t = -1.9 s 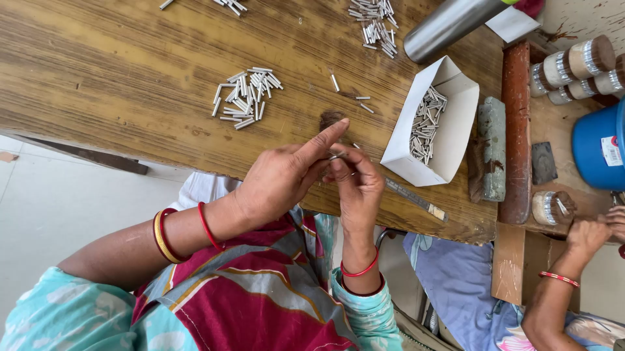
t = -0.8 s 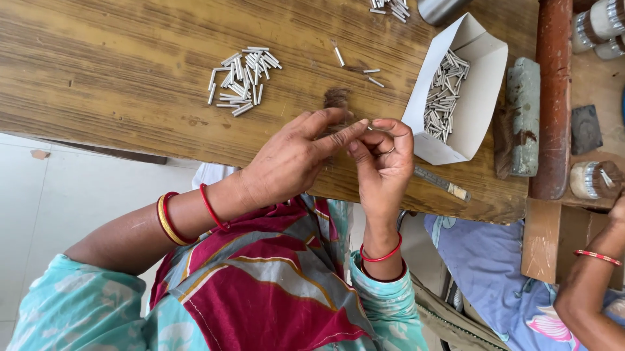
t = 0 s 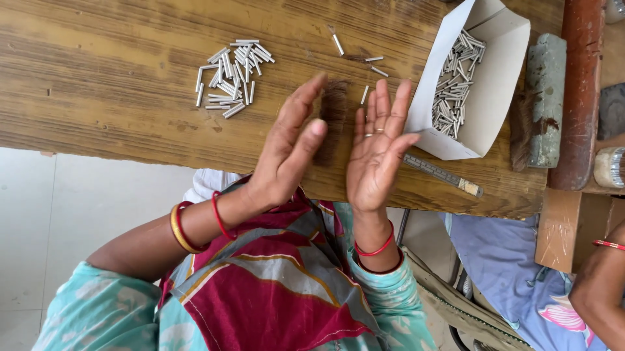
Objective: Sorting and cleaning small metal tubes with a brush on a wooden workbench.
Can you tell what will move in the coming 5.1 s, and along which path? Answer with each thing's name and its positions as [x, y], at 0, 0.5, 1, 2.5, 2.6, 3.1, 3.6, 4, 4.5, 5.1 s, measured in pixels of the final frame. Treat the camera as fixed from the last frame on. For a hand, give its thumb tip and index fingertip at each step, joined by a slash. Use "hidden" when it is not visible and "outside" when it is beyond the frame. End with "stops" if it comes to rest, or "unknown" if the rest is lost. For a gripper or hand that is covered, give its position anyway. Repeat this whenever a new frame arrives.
small metal tube: hidden hidden hidden hidden hidden hidden hidden [331, 135] [338, 132] [345, 128]
small tuft of brown bristles: hidden hidden [336, 145] [344, 129] [353, 131] [353, 136] [359, 131] [378, 122] [367, 128] [362, 123]
left hand: [293, 118]/[303, 70] [315, 155]/[321, 149] [319, 161]/[325, 148] [333, 130]/[341, 136] [332, 129]/[339, 135] [321, 116]/[323, 111] [279, 44]/[279, 42] [333, 127]/[347, 122] [340, 135]/[346, 128] [330, 141]/[350, 91]
right hand: [419, 137]/[407, 83] [337, 152]/[339, 133] [336, 152]/[336, 140] [351, 135]/[350, 130] [381, 130]/[380, 124] [351, 137]/[352, 133] [355, 133]/[353, 130] [375, 126]/[375, 117] [360, 126]/[360, 125] [359, 125]/[359, 120]

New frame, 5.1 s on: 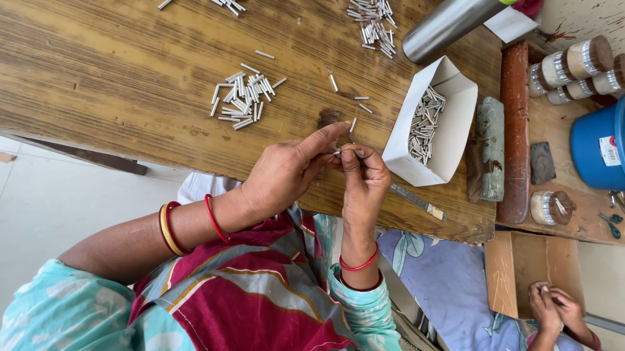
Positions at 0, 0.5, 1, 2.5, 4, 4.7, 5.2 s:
small metal tube: [336, 152] [332, 155] [330, 158] [334, 152] hidden [349, 150] [349, 150]
small tuft of brown bristles: [351, 149] [345, 154] [339, 158] hidden hidden hidden hidden
left hand: [323, 162]/[344, 121] [314, 168]/[344, 131] [311, 173]/[343, 132] [318, 155]/[331, 130] [296, 134]/[317, 107] [309, 177]/[314, 172] [312, 185]/[325, 169]
right hand: [347, 152]/[347, 148] [339, 156]/[339, 149] [329, 161]/[332, 156] [339, 160]/[353, 147] [392, 160]/[374, 119] [325, 176]/[330, 161] [326, 177]/[328, 167]

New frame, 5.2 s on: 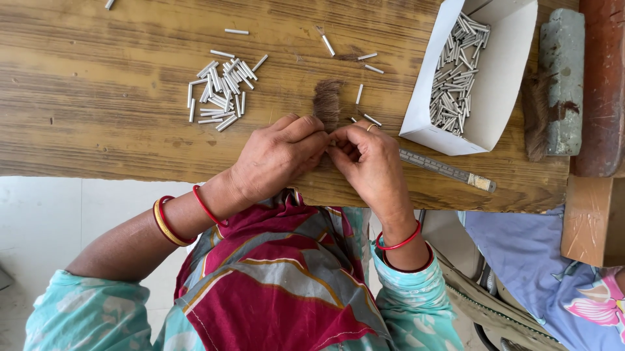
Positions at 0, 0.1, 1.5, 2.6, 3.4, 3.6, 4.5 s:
small metal tube: hidden hidden hidden hidden [324, 143] [323, 144] [336, 130]
small tuft of brown bristles: [330, 141] [330, 141] [338, 128] [366, 124] [362, 125] [356, 126] [348, 123]
left hand: [316, 162]/[327, 142] [316, 161]/[330, 138] [324, 130]/[336, 137] [279, 49]/[274, 46] [324, 129]/[338, 132] [325, 127]/[340, 132] [320, 145]/[332, 92]
right hand: [333, 149]/[333, 137] [333, 149]/[333, 136] [342, 136]/[341, 130] [363, 127]/[362, 122] [356, 129]/[359, 123] [354, 129]/[357, 123] [348, 126]/[346, 123]

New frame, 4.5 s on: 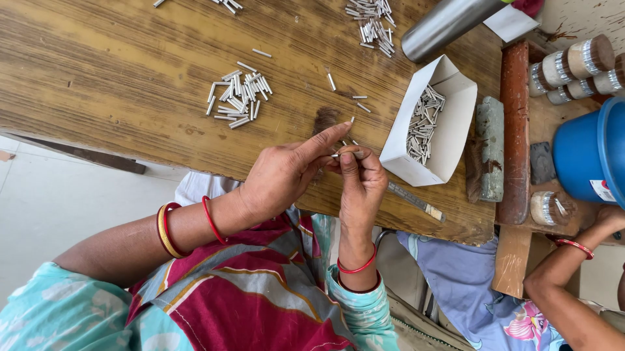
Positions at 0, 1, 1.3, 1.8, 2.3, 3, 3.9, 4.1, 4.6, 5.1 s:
small metal tube: [335, 155] [332, 158] [333, 154] [325, 158] [332, 151] [341, 141] stops
small tuft of brown bristles: [348, 150] [343, 159] [343, 152] [334, 156] hidden hidden hidden hidden hidden hidden
left hand: [322, 164]/[344, 122] [316, 172]/[342, 129] [321, 168]/[342, 123] [322, 156]/[337, 138] [323, 157]/[329, 151] [329, 188]/[330, 135] [289, 120]/[313, 94] [293, 119]/[313, 91] [307, 163]/[316, 155] [312, 170]/[319, 156]
right hand: [345, 154]/[342, 152] [333, 164]/[338, 147] [340, 159]/[342, 141] [335, 162]/[341, 149] [333, 161]/[349, 151] [367, 141]/[378, 122] [409, 156]/[386, 113] [402, 158]/[381, 111] [326, 165]/[328, 150] [322, 166]/[324, 155]

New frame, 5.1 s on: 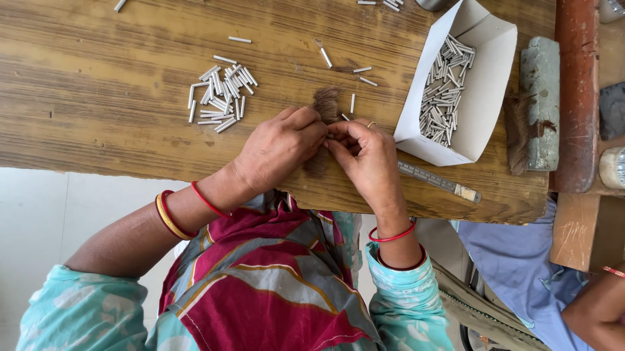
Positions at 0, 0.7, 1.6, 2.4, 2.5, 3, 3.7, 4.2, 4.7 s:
small metal tube: hidden hidden hidden hidden hidden [290, 160] [262, 157] [268, 165] [339, 161]
small tuft of brown bristles: [328, 137] [332, 126] [346, 129] [340, 128] [333, 120] [327, 157] [316, 160] [307, 162] [351, 160]
left hand: [317, 149]/[323, 133] [325, 132]/[334, 137] [325, 125]/[331, 134] [233, 34]/[233, 37] [245, 64]/[250, 67] [281, 144]/[291, 154] [257, 142]/[264, 150] [262, 154]/[268, 160] [323, 163]/[334, 124]
right hand: [329, 142]/[330, 130] [338, 135]/[339, 124] [340, 136]/[343, 114] [335, 131]/[335, 123] [330, 125]/[329, 122] [321, 163]/[324, 159] [313, 167]/[315, 162] [302, 170]/[304, 164] [355, 158]/[348, 157]

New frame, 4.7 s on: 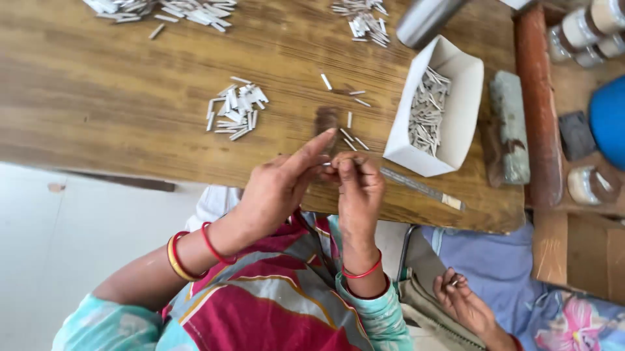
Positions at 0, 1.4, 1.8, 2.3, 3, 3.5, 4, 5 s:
small metal tube: [327, 164] [332, 142] [330, 137] [327, 144] [334, 136] hidden hidden hidden
small tuft of brown bristles: [339, 163] [344, 141] [341, 135] [331, 134] hidden hidden hidden hidden
left hand: [311, 167]/[321, 128] [311, 157]/[334, 113] [312, 156]/[335, 107] [317, 141]/[329, 108] [316, 143]/[330, 132] [334, 169]/[328, 113] [321, 149]/[330, 135] [327, 153]/[333, 139]
right hand: [342, 161]/[335, 160] [335, 142]/[337, 134] [342, 136]/[339, 131] [337, 142]/[336, 128] [341, 141]/[359, 131] [385, 128]/[387, 99] [349, 140]/[351, 122] [332, 152]/[335, 141]

